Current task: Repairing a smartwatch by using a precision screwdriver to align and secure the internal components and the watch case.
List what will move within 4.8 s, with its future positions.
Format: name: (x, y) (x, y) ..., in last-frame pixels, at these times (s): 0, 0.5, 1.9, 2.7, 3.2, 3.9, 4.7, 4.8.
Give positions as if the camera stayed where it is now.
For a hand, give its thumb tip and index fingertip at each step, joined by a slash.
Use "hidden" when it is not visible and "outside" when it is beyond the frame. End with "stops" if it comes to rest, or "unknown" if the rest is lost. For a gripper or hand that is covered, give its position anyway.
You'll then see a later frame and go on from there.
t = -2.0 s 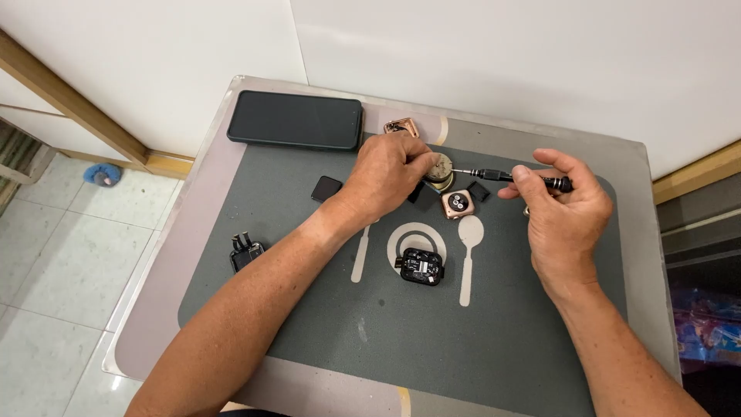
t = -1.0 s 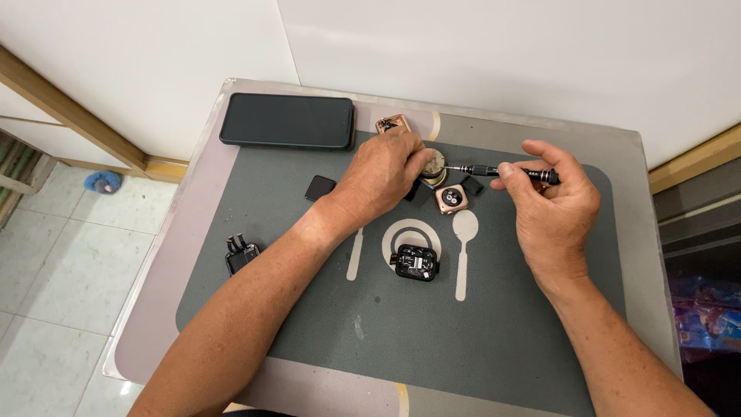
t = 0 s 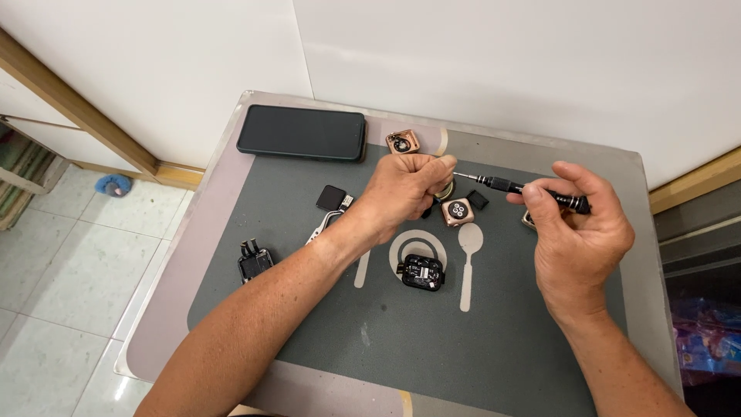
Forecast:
black precision screwdriver: (519, 189) (517, 189) (518, 195) (487, 289) (467, 287) (450, 282) (430, 276) (430, 276)
open black smartwatch body: (421, 272) (421, 272) (421, 272) (418, 268) (419, 263) stops
left hand: (453, 155)/(426, 188) (453, 156)/(430, 189) (419, 136)/(430, 170) (412, 288)/(418, 251) (407, 278)/(423, 240) stops
right hand: (531, 184)/(554, 168) (528, 187)/(550, 168) (529, 190)/(548, 170) (487, 282)/(497, 267) (473, 276)/(480, 280) (452, 280)/(458, 270) (435, 282)/(438, 265) (432, 281)/(438, 264)

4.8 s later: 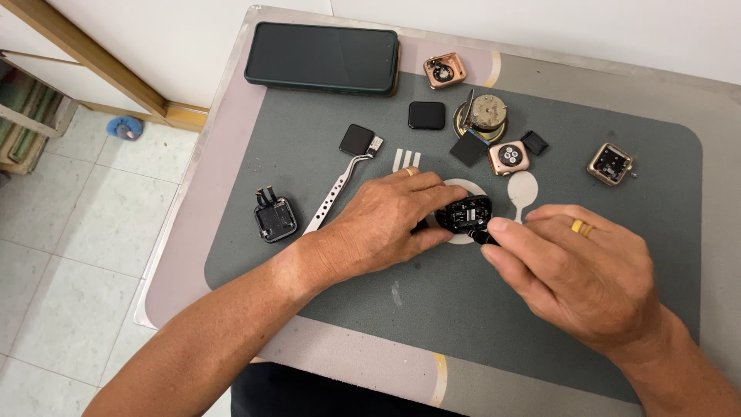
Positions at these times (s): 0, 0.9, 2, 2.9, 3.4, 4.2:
black precision screwdriver: (486, 239) (481, 236) hidden (462, 235) stops
left hand: (451, 233)/(466, 193) (449, 232)/(465, 195) (450, 231)/(465, 193) (444, 229)/(466, 194) (442, 222)/(467, 191) (441, 221)/(473, 192)
right hand: (487, 245)/(500, 225) (482, 245)/(494, 224) (506, 243)/(478, 232) (490, 256)/(469, 248) (489, 251)/(470, 246) (484, 250)/(471, 245)

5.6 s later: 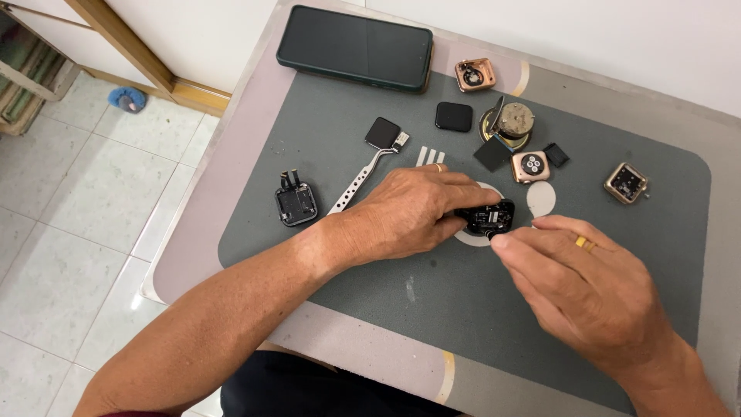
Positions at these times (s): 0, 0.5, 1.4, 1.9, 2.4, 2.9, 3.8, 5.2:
black precision screwdriver: (493, 235) (492, 237) (510, 246) (506, 246) (500, 243) (501, 244) (495, 242) (492, 238)
right hand: (506, 249)/(504, 241) (507, 255)/(498, 244) (503, 252)/(533, 268) (502, 258)/(526, 263) (519, 246)/(520, 256) (518, 244)/(520, 258) (512, 249)/(513, 250) (513, 252)/(502, 242)

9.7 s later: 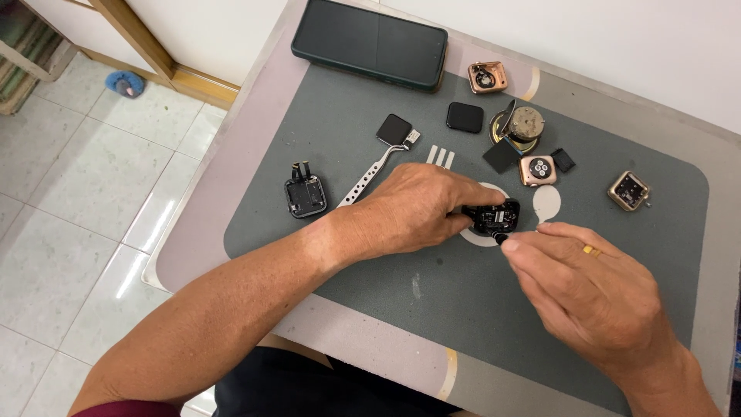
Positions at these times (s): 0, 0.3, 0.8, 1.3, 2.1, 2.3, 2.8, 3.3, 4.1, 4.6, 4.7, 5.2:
right hand: (513, 258)/(514, 251) (515, 260)/(513, 252) (513, 261)/(501, 255) (515, 249)/(519, 244) (513, 248)/(514, 244) (515, 251)/(508, 245) (512, 250)/(512, 245) (513, 248)/(515, 243) (520, 258)/(512, 248) (519, 250)/(525, 242) (520, 254)/(515, 244) (518, 259)/(523, 255)

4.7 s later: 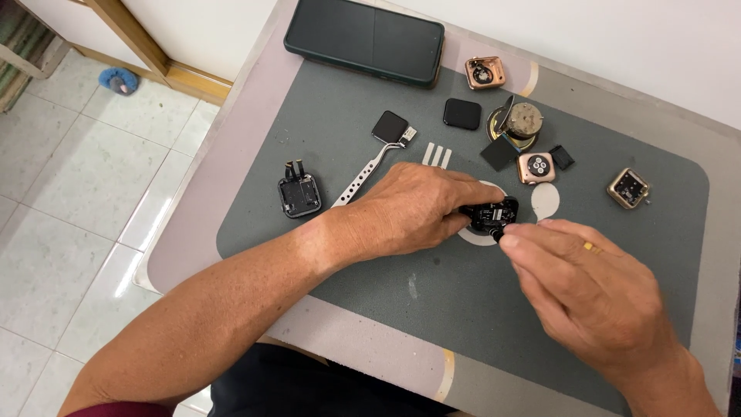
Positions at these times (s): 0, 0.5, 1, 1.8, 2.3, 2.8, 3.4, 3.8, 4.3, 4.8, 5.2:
black precision screwdriver: (499, 235) (508, 238) (505, 236) (498, 236) (503, 238) (497, 238) (512, 247) (522, 249) (518, 251) (496, 239) (497, 239)
right hand: (516, 254)/(511, 244) (515, 259)/(520, 255) (515, 252)/(511, 247) (513, 254)/(511, 246) (516, 255)/(516, 249) (510, 257)/(505, 250) (523, 253)/(522, 234) (531, 258)/(524, 228) (515, 259)/(520, 230) (521, 256)/(504, 249) (512, 260)/(509, 251)

